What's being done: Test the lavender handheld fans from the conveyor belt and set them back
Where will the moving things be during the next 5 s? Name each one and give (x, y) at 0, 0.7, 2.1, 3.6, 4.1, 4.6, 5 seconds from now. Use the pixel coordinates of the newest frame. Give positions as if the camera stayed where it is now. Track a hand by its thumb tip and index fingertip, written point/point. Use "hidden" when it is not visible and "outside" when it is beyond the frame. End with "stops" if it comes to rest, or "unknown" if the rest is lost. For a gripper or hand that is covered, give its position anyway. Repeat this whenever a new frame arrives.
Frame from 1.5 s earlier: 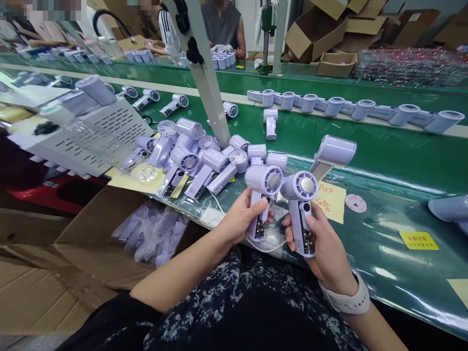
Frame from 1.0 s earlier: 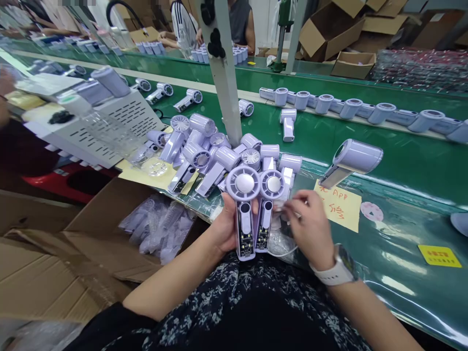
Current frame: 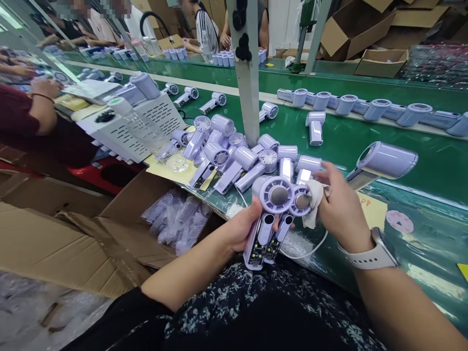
lavender handheld fan: (267, 216) (309, 192) (362, 223) hidden (446, 218) outside outside
lavender handheld fan: (289, 218) (360, 199) (417, 237) outside outside outside outside
lavender handheld fan: (268, 112) (268, 112) (268, 112) (268, 112) (268, 112) (308, 115) (317, 107)
lavender handheld fan: (316, 126) (316, 126) (316, 126) (316, 126) (316, 126) (316, 126) (409, 126)
off-white wiping cloth: (313, 200) (307, 214) stops
left hand: (254, 198)/(274, 233) (289, 189)/(300, 189) (341, 232)/(331, 207) (293, 224)/(321, 180) (337, 209)/(339, 177) (311, 127)/(305, 120) (325, 115)/(317, 116)
right hand: (316, 182)/(317, 163) (315, 202)/(315, 187) (385, 221)/(369, 199) (420, 231)/(464, 197) (425, 234)/(464, 207) (441, 194)/(460, 177) (357, 161)/(364, 154)

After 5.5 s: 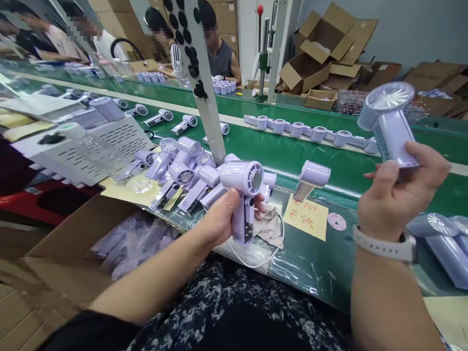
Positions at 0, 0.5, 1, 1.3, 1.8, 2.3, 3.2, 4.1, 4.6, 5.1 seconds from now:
lavender handheld fan: (243, 193) (225, 190) (239, 201) (235, 205) (226, 210) (207, 199) (218, 191) (227, 186) (230, 181) (251, 212)
lavender handheld fan: (389, 122) (258, 191) (257, 197) (253, 200) (244, 205) (224, 189) (231, 182) (253, 178) (298, 209) (277, 221)
white charging cable: (256, 266) (256, 266) (253, 268) (252, 268) (254, 268) (256, 273) (244, 285) (268, 279) (251, 262) (251, 262)
left hand: (238, 189)/(260, 198) (214, 183)/(243, 185) (242, 194)/(254, 198) (236, 198)/(250, 203) (223, 202)/(240, 210) (186, 204)/(219, 205) (195, 186)/(237, 199) (212, 174)/(244, 187) (229, 185)/(238, 188) (259, 244)/(260, 219)
right hand: (389, 165)/(404, 145) (275, 220)/(265, 208) (254, 217)/(251, 206) (265, 213)/(253, 213) (273, 214)/(262, 210) (279, 217)/(280, 213) (243, 238)/(240, 256) (281, 221)/(274, 235) (288, 230)/(289, 218) (278, 235)/(277, 218)

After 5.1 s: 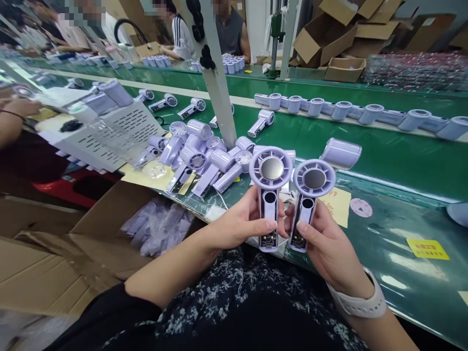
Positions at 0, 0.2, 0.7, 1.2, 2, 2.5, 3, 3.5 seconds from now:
lavender handheld fan: (270, 192) (268, 191) (263, 186) (263, 186) (268, 194) (275, 203) (280, 197) (289, 204)
lavender handheld fan: (308, 199) (302, 197) (305, 201) (305, 200) (309, 206) (327, 205) (338, 213) (329, 212)
left hand: (280, 226)/(279, 200) (277, 222)/(275, 207) (272, 202)/(268, 193) (272, 205)/(269, 192) (265, 191)/(264, 190) (290, 226)/(291, 206) (280, 213)/(286, 190) (283, 219)/(277, 201)
right hand: (299, 217)/(297, 200) (292, 213)/(288, 201) (297, 212)/(292, 205) (299, 214)/(292, 202) (320, 203)/(295, 205) (337, 203)/(314, 212) (352, 204)/(328, 208) (330, 203)/(319, 194)

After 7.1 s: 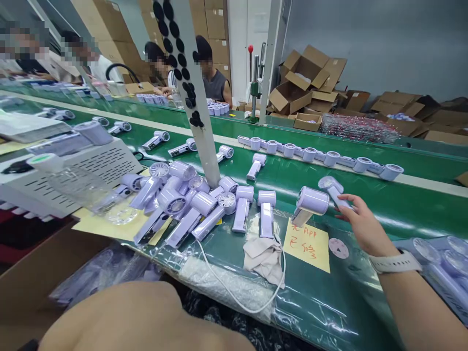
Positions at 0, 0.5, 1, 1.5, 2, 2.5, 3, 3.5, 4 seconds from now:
lavender handheld fan: (335, 192) (316, 199) (291, 208) (257, 220) (251, 215) (243, 218) (246, 224) (247, 229) (243, 245)
lavender handheld fan: (193, 216) (188, 221) (234, 224) (238, 236) (229, 232) (216, 232) (219, 239) (220, 246) (224, 255)
white charging cable: (252, 311) (252, 311) (252, 311) (262, 314) (251, 348) outside (246, 340) (256, 350) (260, 332)

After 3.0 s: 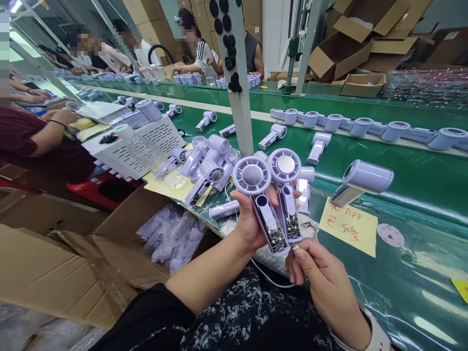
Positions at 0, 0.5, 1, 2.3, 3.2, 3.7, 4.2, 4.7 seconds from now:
lavender handheld fan: (287, 188) (289, 193) (281, 209) (270, 247) (352, 236) (338, 233) (342, 239) (344, 236)
lavender handheld fan: (260, 198) (262, 204) (262, 215) (247, 235) (294, 215) (291, 216) (284, 214) (288, 212)
off-white wiping cloth: (307, 228) (307, 228) (307, 228) (296, 205) (319, 225) stops
white charging cable: (282, 286) (290, 296) (291, 285) stops
left hand: (235, 185)/(273, 206) (236, 201)/(278, 210) (248, 202)/(273, 223) (230, 210)/(252, 252) (315, 254)/(307, 231) (309, 250)/(303, 227) (299, 232)/(294, 218) (302, 232)/(295, 220)
right hand: (294, 244)/(293, 270) (302, 245)/(298, 265) (316, 213)/(308, 213) (300, 206)/(315, 180) (340, 256)/(334, 230) (330, 253)/(321, 234) (336, 249)/(325, 239) (342, 249)/(328, 237)

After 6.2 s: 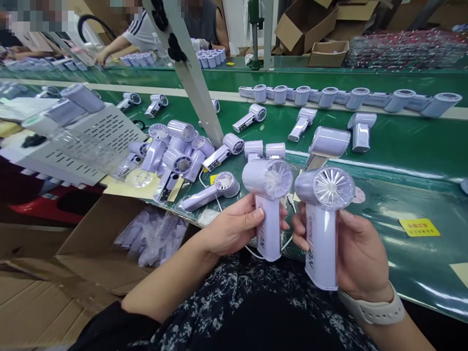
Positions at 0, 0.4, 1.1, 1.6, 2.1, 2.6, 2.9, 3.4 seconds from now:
lavender handheld fan: (324, 216) (329, 214) (329, 216) (328, 226) (327, 236) (325, 249) (325, 252) (305, 239)
lavender handheld fan: (268, 201) (281, 208) (284, 208) (242, 198) (176, 182) (256, 210) (255, 212) (311, 211)
left hand: (269, 211)/(278, 200) (275, 237)/(276, 203) (278, 232)/(276, 206) unknown
right hand: (334, 204)/(315, 212) (334, 201)/(319, 198) (315, 226)/(312, 199) unknown

